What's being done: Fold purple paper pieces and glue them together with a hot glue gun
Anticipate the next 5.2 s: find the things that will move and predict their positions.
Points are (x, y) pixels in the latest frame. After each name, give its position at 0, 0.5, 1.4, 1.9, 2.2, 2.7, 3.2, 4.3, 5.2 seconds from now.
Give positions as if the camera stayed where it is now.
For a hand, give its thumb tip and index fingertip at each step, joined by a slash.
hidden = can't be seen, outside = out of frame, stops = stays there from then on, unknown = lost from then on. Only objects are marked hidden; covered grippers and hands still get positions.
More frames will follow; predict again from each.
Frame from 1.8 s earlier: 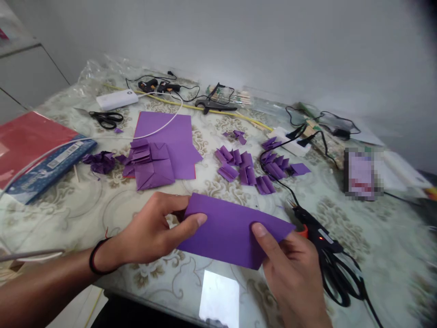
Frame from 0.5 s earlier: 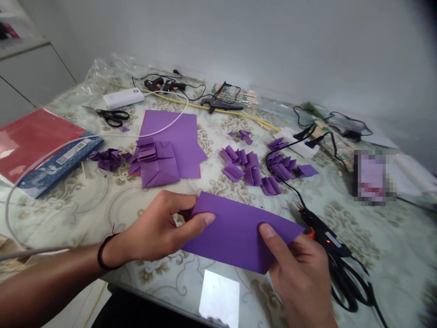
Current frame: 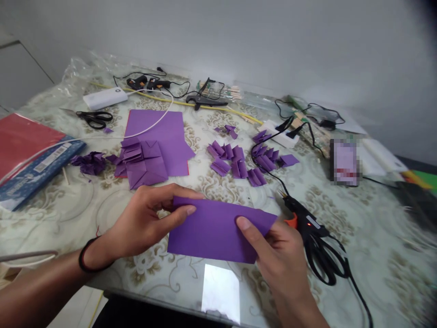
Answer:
folded purple paper sheet: (218, 231) (220, 231) (219, 229) (206, 241) (208, 240) (208, 249) (204, 212) (204, 207) (204, 204)
left hand: (193, 208)/(203, 202) (194, 208)/(200, 195) (193, 207)/(196, 201) (201, 228)/(221, 218) (200, 228)/(225, 214) (202, 229)/(223, 212) (190, 196)/(198, 174) (190, 195)/(198, 174) (190, 194)/(196, 172)
right hand: (236, 216)/(230, 229) (238, 216)/(231, 230) (235, 216)/(230, 225) (218, 225)/(214, 237) (220, 223)/(218, 237) (228, 217)/(228, 239) (229, 207)/(219, 225) (213, 213)/(207, 243) (198, 223)/(198, 263)

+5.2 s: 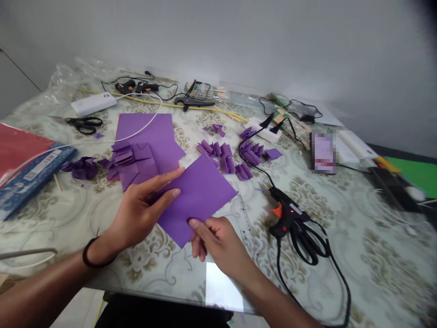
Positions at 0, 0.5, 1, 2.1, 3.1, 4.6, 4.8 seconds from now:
folded purple paper sheet: (193, 200) (195, 197) (193, 194) (196, 197) (198, 205) (196, 207) (195, 209)
left hand: (179, 191)/(183, 170) (178, 190)/(183, 170) (177, 189)/(180, 167) (177, 192)/(180, 170) (178, 192)/(182, 173) (180, 193)/(185, 175) (184, 195)/(186, 185)
right hand: (187, 217)/(191, 255) (178, 226)/(182, 261) (177, 233)/(177, 263) (200, 211)/(194, 242) (224, 196)/(213, 223) (221, 196)/(215, 217) (218, 199)/(219, 221)

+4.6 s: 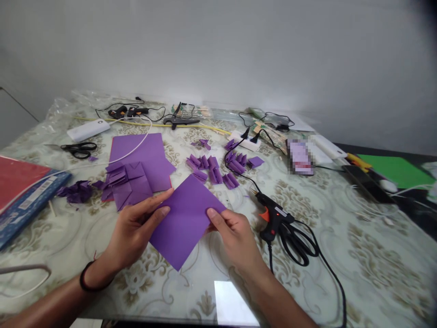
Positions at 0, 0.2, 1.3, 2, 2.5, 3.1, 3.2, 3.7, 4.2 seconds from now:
folded purple paper sheet: (186, 220) (185, 221) (183, 276) (151, 199) (169, 220) (187, 215) (187, 219) (191, 213) (188, 236)
left hand: (170, 208)/(174, 190) (173, 209)/(176, 200) (187, 237)/(185, 248) (132, 174)/(134, 180) (155, 186)/(152, 192) (152, 186)/(169, 197) unknown
right hand: (207, 207)/(205, 228) (205, 210)/(209, 232) (188, 243)/(195, 253) (208, 212)/(207, 211) (203, 229)/(201, 216) (212, 214)/(231, 225) (214, 213)/(231, 223) (237, 199)/(226, 209) (205, 214)/(204, 214)

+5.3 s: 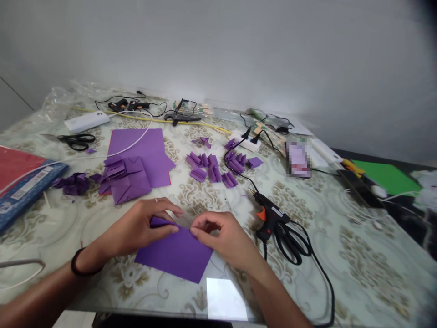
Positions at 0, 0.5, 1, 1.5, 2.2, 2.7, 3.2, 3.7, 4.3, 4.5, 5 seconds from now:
folded purple paper sheet: (176, 250) (178, 257) (169, 240) (176, 251) (178, 240) (172, 252) (177, 236) (196, 214) (174, 215) (174, 223) (184, 229)
left hand: (179, 227)/(183, 222) (180, 230)/(183, 235) (168, 212)/(166, 220) (179, 227)/(181, 233) (174, 216)/(173, 222) (173, 230)/(179, 239) (155, 218)/(157, 225) (177, 240)/(180, 223) (169, 202)/(172, 210) (175, 210)/(176, 217) (176, 214)/(157, 237)
right hand: (191, 229)/(191, 233) (188, 235)/(188, 239) (212, 215)/(213, 219) (193, 232)/(192, 237) (199, 222)/(198, 222) (185, 235)/(182, 244) (196, 229)/(195, 236) (218, 197)/(218, 206) (204, 207)/(209, 201) (204, 210)/(206, 202) (184, 254)/(181, 206)

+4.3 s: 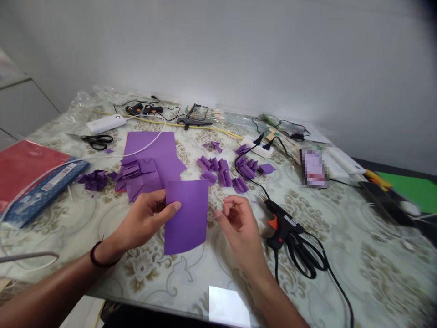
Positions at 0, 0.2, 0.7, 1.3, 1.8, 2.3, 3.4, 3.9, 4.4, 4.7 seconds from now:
folded purple paper sheet: (186, 215) (186, 223) (195, 229) (190, 274) (196, 262) (208, 233) (185, 258) (187, 255) stops
left hand: (182, 202)/(184, 210) (188, 210)/(187, 217) (189, 213)/(169, 235) (189, 230)/(187, 213) (181, 203)/(186, 204) (173, 191)/(188, 207) (187, 252)/(201, 244) (183, 248)/(201, 252) stops
right hand: (215, 210)/(220, 204) (215, 212)/(217, 205) (196, 253)/(192, 207) (199, 227)/(195, 226) (222, 213)/(215, 209) (244, 221)/(214, 219) (206, 256)/(205, 257) (210, 274)/(199, 263) (215, 274)/(204, 263) (217, 273)/(204, 264)

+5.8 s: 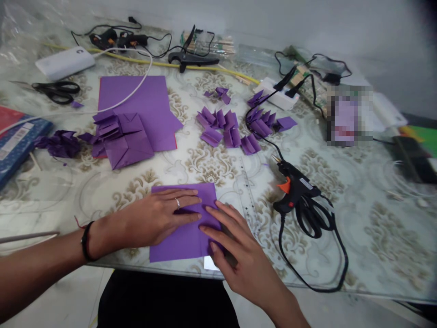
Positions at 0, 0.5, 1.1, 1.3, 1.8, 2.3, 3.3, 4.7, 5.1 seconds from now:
left hand: (180, 220)/(202, 218) (187, 224)/(202, 218) (191, 232)/(201, 225) (197, 234)/(199, 226) (204, 238)/(211, 214) (203, 245)/(209, 218) (206, 246)/(210, 215) (204, 247)/(206, 213) (204, 244)/(212, 201)
right hand: (216, 241)/(198, 230) (215, 240)/(199, 229) (215, 242)/(200, 230) (216, 242)/(200, 230) (216, 242)/(200, 232) (216, 242)/(201, 230) (219, 235)/(213, 234) (222, 269)/(207, 249) (210, 259)/(199, 241)

